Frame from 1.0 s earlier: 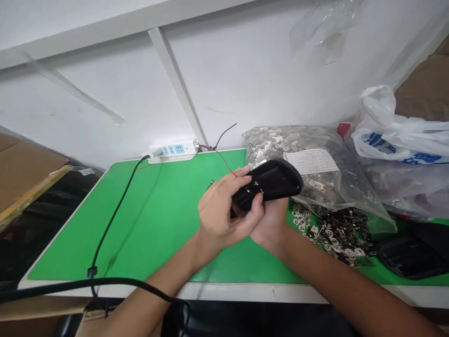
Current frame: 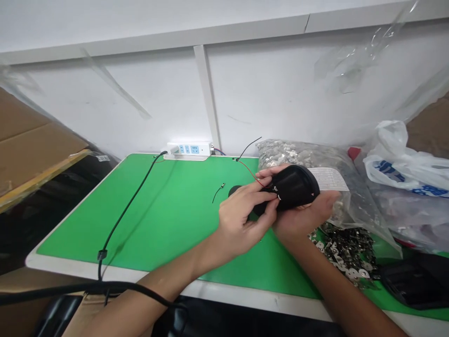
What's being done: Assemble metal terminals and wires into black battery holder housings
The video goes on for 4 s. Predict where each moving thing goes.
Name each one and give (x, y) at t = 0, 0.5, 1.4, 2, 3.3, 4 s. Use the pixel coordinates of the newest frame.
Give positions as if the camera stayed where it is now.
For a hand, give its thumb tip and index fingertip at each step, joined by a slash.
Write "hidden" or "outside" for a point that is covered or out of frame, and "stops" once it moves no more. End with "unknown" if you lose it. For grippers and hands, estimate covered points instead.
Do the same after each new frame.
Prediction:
black battery holder housing with wires: (288, 190) (286, 191) (288, 190) (286, 222) (273, 205) (262, 188)
left hand: (275, 202)/(279, 199) (274, 204)/(277, 200) (278, 208)/(277, 201) (279, 221)/(285, 200) (264, 210)/(275, 172) (258, 178)/(247, 196)
right hand: (340, 185)/(274, 178) (336, 190)/(273, 179) (342, 183)/(272, 178) (300, 292)/(263, 172) (265, 252)/(278, 159) (246, 213)/(256, 165)

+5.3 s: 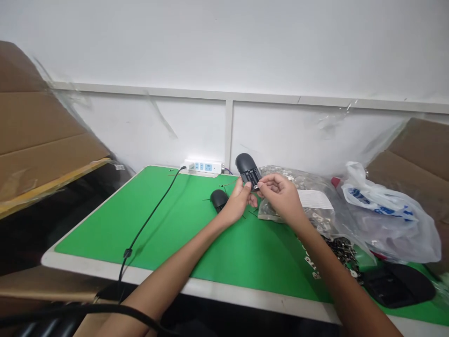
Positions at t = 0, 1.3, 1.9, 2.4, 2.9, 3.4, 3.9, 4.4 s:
black battery holder housing with wires: (248, 171) (256, 175) (257, 179) (259, 175) (260, 177) (255, 175) (252, 175) (251, 174)
left hand: (256, 181)/(254, 181) (260, 200)/(259, 191) (261, 184)/(260, 188) (262, 187)/(261, 189) (260, 187)/(262, 188) (259, 185)/(258, 187) (259, 188)/(256, 185) (254, 196)/(255, 187)
right hand: (258, 184)/(261, 185) (261, 191)/(264, 192) (263, 195)/(261, 188) (263, 198)/(261, 195) (261, 200)/(257, 199) (272, 189)/(269, 191) (264, 187)/(268, 192) (259, 195)/(263, 190)

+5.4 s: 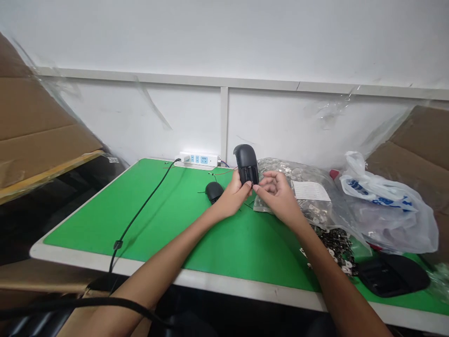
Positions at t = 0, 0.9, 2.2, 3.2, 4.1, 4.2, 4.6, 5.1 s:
black battery holder housing with wires: (247, 167) (251, 185) (253, 186) (259, 187) (240, 209) (239, 210) (233, 213) (234, 216)
right hand: (254, 186)/(263, 176) (253, 201)/(249, 197) (250, 204)/(247, 196) (253, 202)/(264, 169) (261, 190)/(258, 186) (260, 193)/(257, 186) (255, 199)/(251, 195) (255, 201)/(250, 199)

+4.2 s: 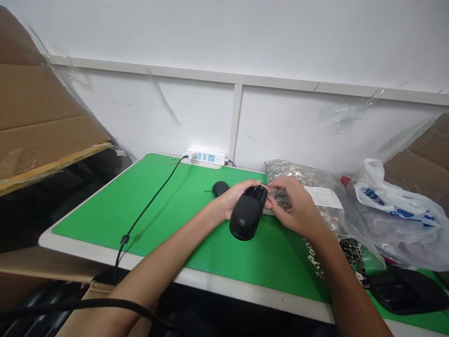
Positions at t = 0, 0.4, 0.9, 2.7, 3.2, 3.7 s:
black battery holder housing with wires: (248, 212) (241, 214) (242, 217) (243, 217) (249, 197) (270, 189)
left hand: (262, 180)/(268, 192) (265, 187)/(265, 200) (263, 190)/(264, 204) unknown
right hand: (271, 196)/(269, 188) (265, 201)/(261, 197) (265, 203)/(260, 201) (264, 209)/(256, 202) (275, 187)/(271, 177) (278, 198)/(275, 173)

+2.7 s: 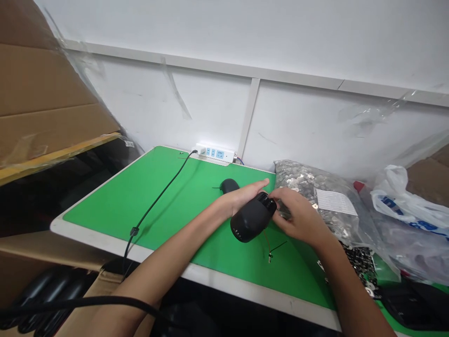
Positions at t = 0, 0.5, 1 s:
black battery holder housing with wires: (253, 216) (260, 197) (287, 190)
right hand: (275, 209)/(268, 202) (289, 188)/(283, 177) (295, 200)/(290, 174)

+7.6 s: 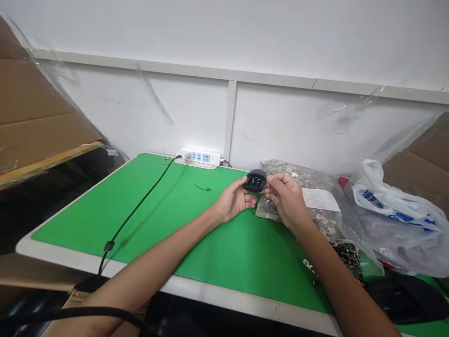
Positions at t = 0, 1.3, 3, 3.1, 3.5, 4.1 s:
black battery holder housing with wires: (255, 182) (256, 184) (270, 197) (269, 197) (271, 197) (279, 203)
left hand: (249, 177)/(257, 184) (247, 178)/(259, 187) (264, 201)/(266, 197) (264, 200)/(266, 195) (265, 203)/(268, 198) (269, 202)/(264, 197)
right hand: (266, 178)/(271, 182) (269, 183)/(264, 172) unknown

